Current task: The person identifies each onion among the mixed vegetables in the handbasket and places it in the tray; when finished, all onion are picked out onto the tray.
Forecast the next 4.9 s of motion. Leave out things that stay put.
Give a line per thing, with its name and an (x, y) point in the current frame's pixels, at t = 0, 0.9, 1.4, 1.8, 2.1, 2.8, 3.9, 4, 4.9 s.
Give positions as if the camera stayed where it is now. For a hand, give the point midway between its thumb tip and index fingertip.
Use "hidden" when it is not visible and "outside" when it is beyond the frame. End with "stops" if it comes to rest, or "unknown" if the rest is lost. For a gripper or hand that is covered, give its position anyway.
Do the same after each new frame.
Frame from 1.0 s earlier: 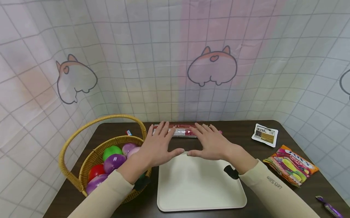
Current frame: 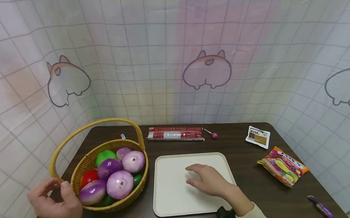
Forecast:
wicker basket with handle: (109, 175) (113, 171) (115, 171) stops
purple onion: (120, 184) (120, 184) (120, 184) (125, 181) (125, 181) (127, 179) (152, 154) (155, 152) (171, 150)
right hand: (186, 172) (151, 169) (133, 173) (126, 178) (122, 178) (124, 176) (150, 152) (153, 149) (169, 147)

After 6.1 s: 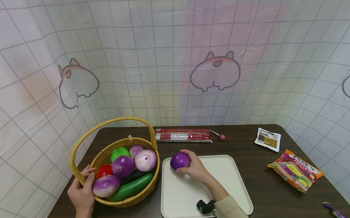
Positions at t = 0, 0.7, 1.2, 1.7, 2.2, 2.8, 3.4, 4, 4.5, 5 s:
purple onion: (180, 162) (176, 164) (173, 164) stops
right hand: (179, 158) (176, 161) (175, 162) (175, 161) (178, 154) (169, 158) (153, 167) (147, 158) (144, 156) (142, 159)

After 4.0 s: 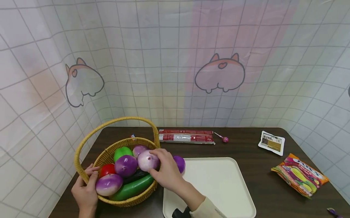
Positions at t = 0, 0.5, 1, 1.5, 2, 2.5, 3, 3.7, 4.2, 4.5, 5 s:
purple onion: (148, 161) (148, 160) (145, 162) (144, 164) (147, 163) (153, 164) (156, 166) (170, 171) (178, 167) (186, 161) (197, 156)
right hand: (150, 158) (147, 156) (145, 159) (143, 162) (144, 159) (148, 161) (154, 163) (166, 168) (176, 163) (184, 157) (195, 153)

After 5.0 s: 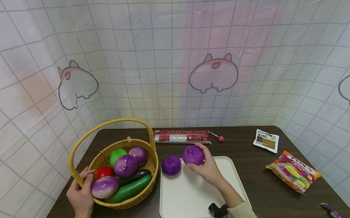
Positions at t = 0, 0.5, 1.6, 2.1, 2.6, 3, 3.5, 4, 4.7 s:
purple onion: (193, 156) (196, 157) (194, 165) (193, 165) stops
right hand: (190, 152) (194, 153) (191, 158) (190, 161) (193, 161) (192, 162) (192, 161) (197, 151) (171, 161)

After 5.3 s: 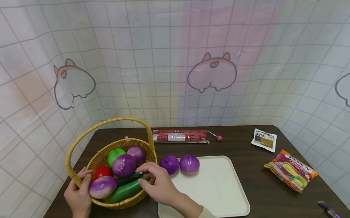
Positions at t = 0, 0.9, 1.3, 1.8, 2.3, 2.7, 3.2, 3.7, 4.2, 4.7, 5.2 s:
purple onion: (103, 187) (103, 187) (103, 187) (103, 188) (103, 189) (110, 189) (132, 181) (156, 167) (175, 161) (192, 156) (204, 161)
right hand: (139, 174) (111, 176) (107, 179) (103, 182) (104, 186) (110, 185) (129, 179) (153, 163) (171, 157) (187, 153) (200, 156)

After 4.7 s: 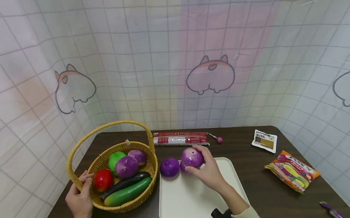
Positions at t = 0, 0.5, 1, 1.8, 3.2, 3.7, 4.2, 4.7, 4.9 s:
purple onion: (192, 158) (204, 163) (211, 161) (214, 163) (211, 166) stops
right hand: (187, 155) (200, 158) (207, 156) (210, 159) (209, 159) (210, 158) (210, 153) (197, 159) (188, 161)

